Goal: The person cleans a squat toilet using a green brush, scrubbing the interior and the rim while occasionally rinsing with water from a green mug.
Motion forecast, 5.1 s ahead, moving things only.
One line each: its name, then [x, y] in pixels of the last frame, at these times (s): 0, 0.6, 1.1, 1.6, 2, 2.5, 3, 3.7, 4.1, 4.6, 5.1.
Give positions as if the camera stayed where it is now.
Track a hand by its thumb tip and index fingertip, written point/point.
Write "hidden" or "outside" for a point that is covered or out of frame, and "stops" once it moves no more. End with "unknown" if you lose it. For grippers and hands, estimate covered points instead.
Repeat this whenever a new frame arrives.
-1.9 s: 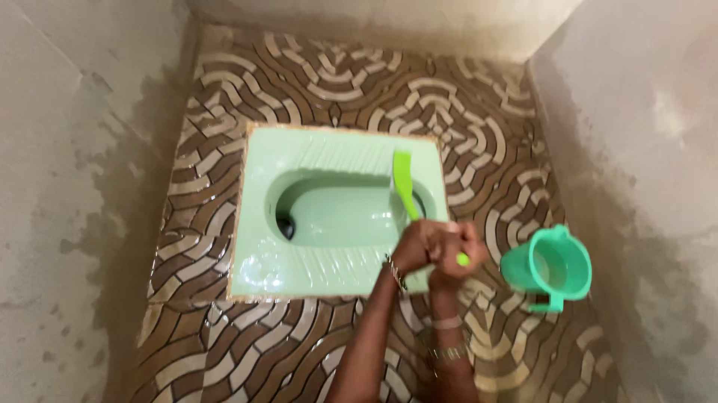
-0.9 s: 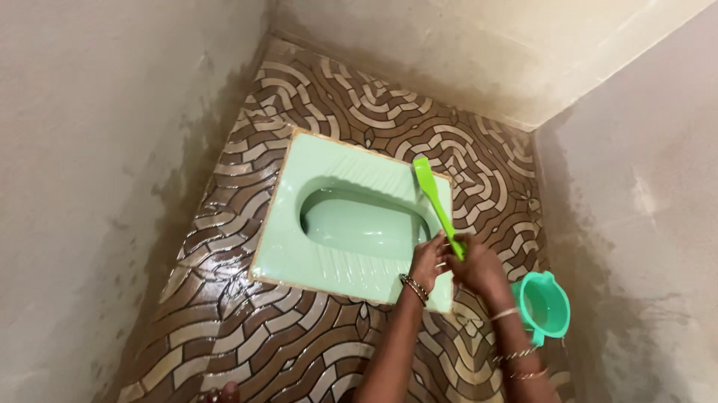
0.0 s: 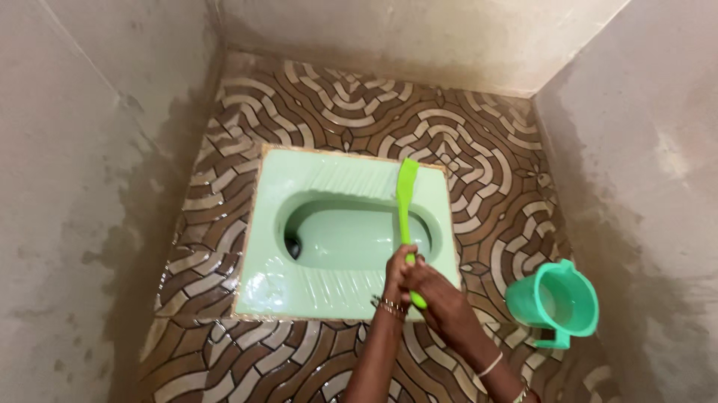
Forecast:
lime green toilet brush: [405, 232] [390, 245] [394, 241] [384, 238] [383, 232] [372, 247] [365, 244] [359, 211] [345, 234] [337, 250] [337, 249]
left hand: [414, 244]/[416, 251] [395, 258]/[397, 273] [394, 256]/[394, 266] [388, 258]/[387, 269] [382, 253]/[380, 266] [372, 261]/[376, 262] [364, 257]/[367, 262] [352, 235]/[356, 241] [339, 254]/[343, 260] [333, 270]/[336, 278] [332, 275]/[339, 280]
right hand: [408, 297]/[402, 278] [394, 302]/[397, 297] [390, 299]/[392, 291] [403, 305]/[392, 289] [388, 299]/[384, 289] [385, 313]/[377, 302] [364, 313]/[365, 299] [345, 282]/[352, 269] [330, 312]/[338, 296] [325, 336]/[333, 313] [329, 341]/[340, 320]

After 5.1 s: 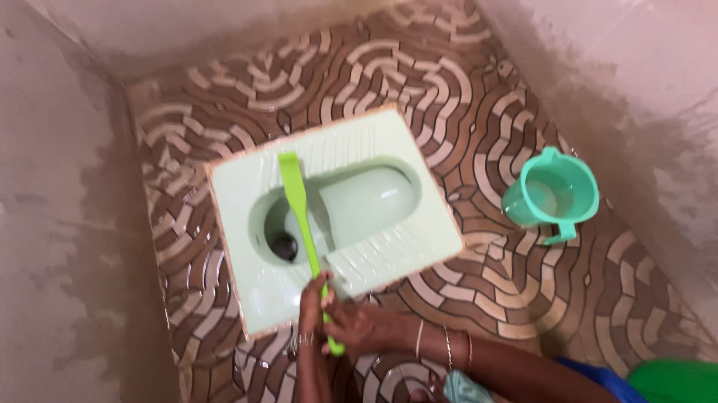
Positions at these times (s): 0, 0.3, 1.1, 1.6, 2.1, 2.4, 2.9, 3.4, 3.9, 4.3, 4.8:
lime green toilet brush: [311, 252] [315, 221] [295, 279] [300, 266] [306, 237] [311, 231] [339, 236] [407, 212] [495, 252] [524, 281] [562, 309]
left hand: [322, 274]/[332, 276] [324, 237]/[333, 241] [307, 283]/[319, 283] [313, 273]/[324, 276] [325, 241]/[334, 251] [330, 233]/[332, 241] [364, 239]/[368, 246] [415, 221]/[417, 233] [516, 258]/[529, 274] [547, 276]/[549, 277] [569, 280]/[586, 301]
right hand: [326, 352]/[331, 326] [320, 306]/[324, 279] [309, 375]/[309, 343] [321, 342]/[307, 329] [332, 326]/[332, 292] [310, 317]/[325, 306] [369, 292]/[384, 302] [395, 275]/[406, 284] [558, 300]/[558, 318] [623, 317]/[619, 343] [704, 304]/[701, 332]

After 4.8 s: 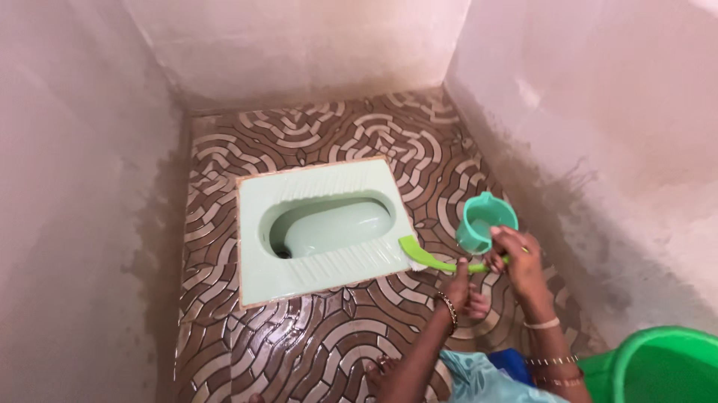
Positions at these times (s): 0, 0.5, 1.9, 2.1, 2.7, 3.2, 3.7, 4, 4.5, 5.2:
lime green toilet brush: [449, 266] [446, 274] [403, 257] [414, 259] [404, 262] [421, 267] [411, 259] [412, 262] [402, 264] [387, 273]
left hand: [464, 262]/[478, 284] [488, 303]/[456, 263] [452, 249]/[447, 258] [462, 259]/[448, 257] [448, 251]/[449, 254] [467, 255]/[458, 257] [464, 258]/[452, 256] [461, 253]/[449, 256] [458, 266]/[447, 260] [429, 275]/[422, 284]
right hand: [498, 233]/[499, 253] [463, 238]/[474, 255] [456, 254]/[460, 261] [456, 250]/[460, 259] [447, 275]/[443, 265] [461, 243]/[471, 254] [458, 248]/[465, 257] [459, 242]/[465, 253] [460, 253]/[460, 263] [409, 278]/[414, 282]

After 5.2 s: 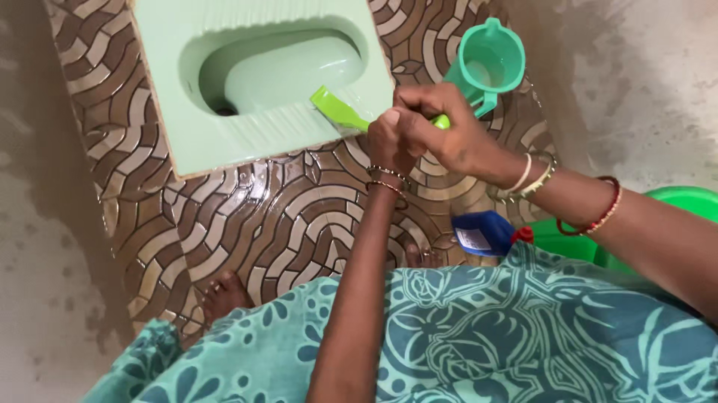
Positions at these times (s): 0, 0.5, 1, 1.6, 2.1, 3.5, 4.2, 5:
lime green toilet brush: [368, 127] [383, 139] [351, 149] [321, 135] [312, 142] [284, 146] [261, 134] [318, 188]
left hand: [420, 124]/[409, 136] [422, 131]/[413, 124] [392, 149]/[386, 141] [354, 137]/[336, 117] [334, 130]/[334, 135] [308, 128]/[304, 123] [290, 153]/[278, 142] [341, 209]/[343, 201]
right hand: [401, 135]/[407, 139] [405, 153]/[417, 164] [388, 193]/[391, 187] [335, 163]/[344, 152] [327, 161]/[337, 171] [302, 147]/[304, 168] [284, 179]/[273, 163] [391, 249]/[363, 235]

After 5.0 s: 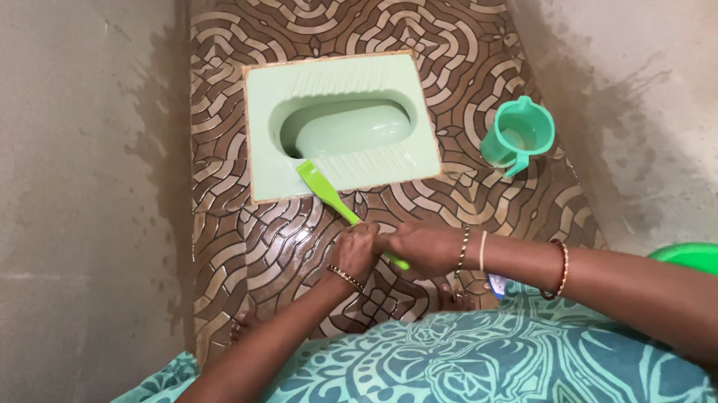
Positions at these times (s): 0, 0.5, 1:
left hand: [369, 242]/[371, 235] [379, 248]/[381, 244] [380, 256]/[379, 248]
right hand: [404, 265]/[382, 252] [427, 259]/[393, 251] [409, 280]/[409, 271]

